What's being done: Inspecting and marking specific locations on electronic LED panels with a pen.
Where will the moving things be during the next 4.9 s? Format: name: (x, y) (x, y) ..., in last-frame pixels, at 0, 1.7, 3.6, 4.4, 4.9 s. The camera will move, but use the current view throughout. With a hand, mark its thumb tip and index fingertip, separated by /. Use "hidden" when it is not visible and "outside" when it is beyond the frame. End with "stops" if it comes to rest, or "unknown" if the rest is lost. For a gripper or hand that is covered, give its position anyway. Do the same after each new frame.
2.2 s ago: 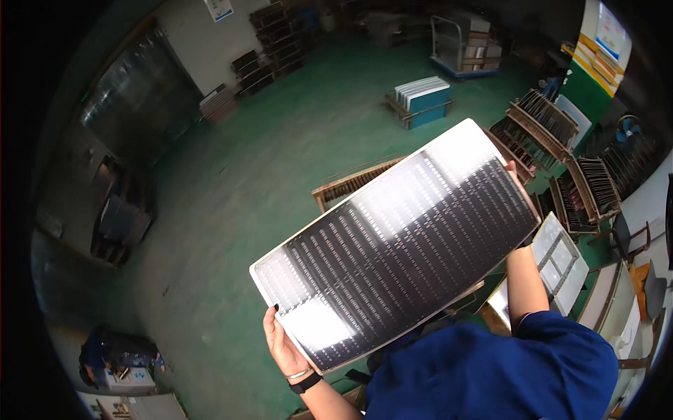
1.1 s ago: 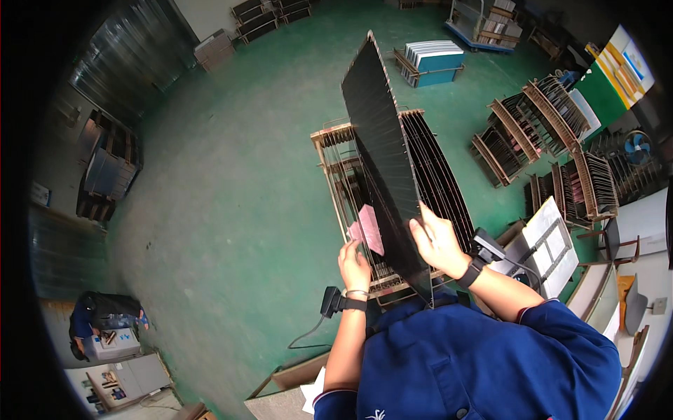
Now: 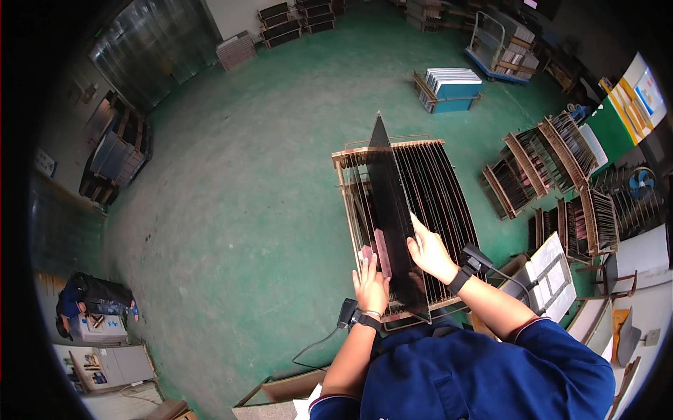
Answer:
black LED circuit panel: hidden (375, 206) (433, 191) (398, 213) (393, 215)
left hand: (388, 279)/(380, 278) (260, 302)/(264, 287) (300, 280)/(294, 274) (355, 298)/(359, 292) (350, 296)/(355, 291)
right hand: (412, 239)/(411, 210) (529, 160)/(516, 143) (520, 197)/(488, 170) (417, 249)/(415, 226) (408, 238)/(406, 208)

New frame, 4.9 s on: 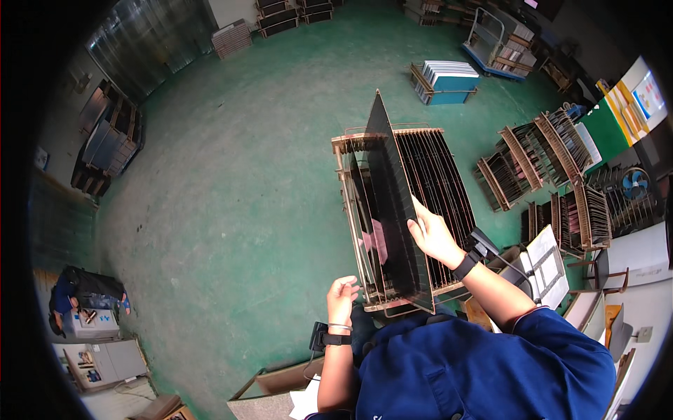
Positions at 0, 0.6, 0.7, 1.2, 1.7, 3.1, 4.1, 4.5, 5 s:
black LED circuit panel: hidden hidden hidden hidden hidden (395, 163) (426, 220) (432, 213) (432, 205)
white pen: hidden hidden hidden hidden hidden (506, 199) (539, 187) (551, 182) (530, 206)
left hand: (348, 283)/(353, 277) (353, 280)/(358, 275) (351, 278)/(356, 273) (338, 268)/(344, 264) (380, 257)/(373, 248) (295, 288)/(299, 269) (277, 303)/(264, 285) (284, 297)/(274, 279) (287, 294)/(270, 272)
right hand: (411, 222)/(408, 192) (446, 265)/(441, 256) (481, 314)/(480, 306) (477, 390)/(476, 390) (470, 398)/(469, 398) (492, 172)/(477, 155) (537, 159)/(517, 149) (545, 155)/(525, 145) (536, 153)/(519, 144)

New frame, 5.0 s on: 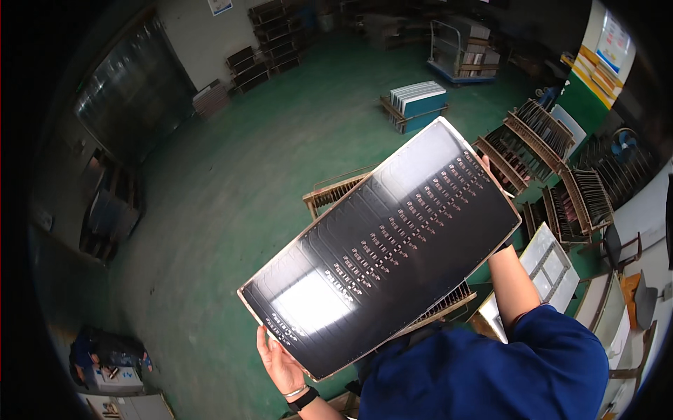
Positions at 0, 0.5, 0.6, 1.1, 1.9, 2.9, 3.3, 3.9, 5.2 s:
black LED circuit panel: (383, 250) (385, 186) (382, 180) (360, 246) hidden hidden hidden hidden hidden
black LED circuit panel: hidden hidden hidden hidden (350, 263) (308, 237) (312, 210) (299, 255) (308, 266)
white pen: (485, 227) (453, 267) (445, 275) (396, 271) (374, 278) (405, 223) hidden hidden (416, 263)
left hand: (275, 342)/(260, 326) (328, 310)/(328, 309) (353, 305)/(357, 303) (357, 296)/(351, 301) (362, 295)/(357, 302) (242, 305)/(260, 308) (263, 330)/(265, 311) (296, 346)/(286, 313) unknown
right hand: (491, 166)/(467, 164) (438, 243)/(424, 219) (425, 250)/(424, 220) (389, 288)/(383, 260) (369, 285)/(363, 270) (373, 213)/(361, 206) (384, 220)/(371, 207) (438, 200)/(428, 182) (406, 267)/(395, 252)

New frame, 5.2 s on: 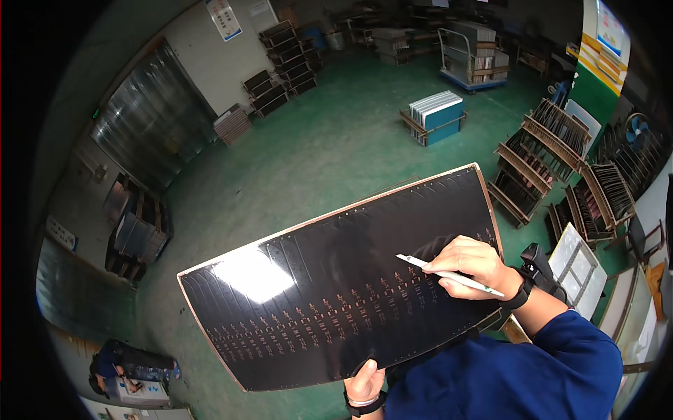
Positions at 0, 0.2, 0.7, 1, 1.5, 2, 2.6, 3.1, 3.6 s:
white pen: (450, 275) (450, 275) (448, 275) (453, 271) (448, 273) (445, 276) (433, 259) (435, 268) (423, 260)
right hand: (440, 279)/(430, 266) (440, 279)/(430, 265) (441, 280)/(430, 266) (443, 279)/(433, 263) (439, 279)/(430, 263) (437, 280)/(428, 266) (432, 278)/(413, 266) (423, 277)/(410, 267) (423, 273)/(401, 262)

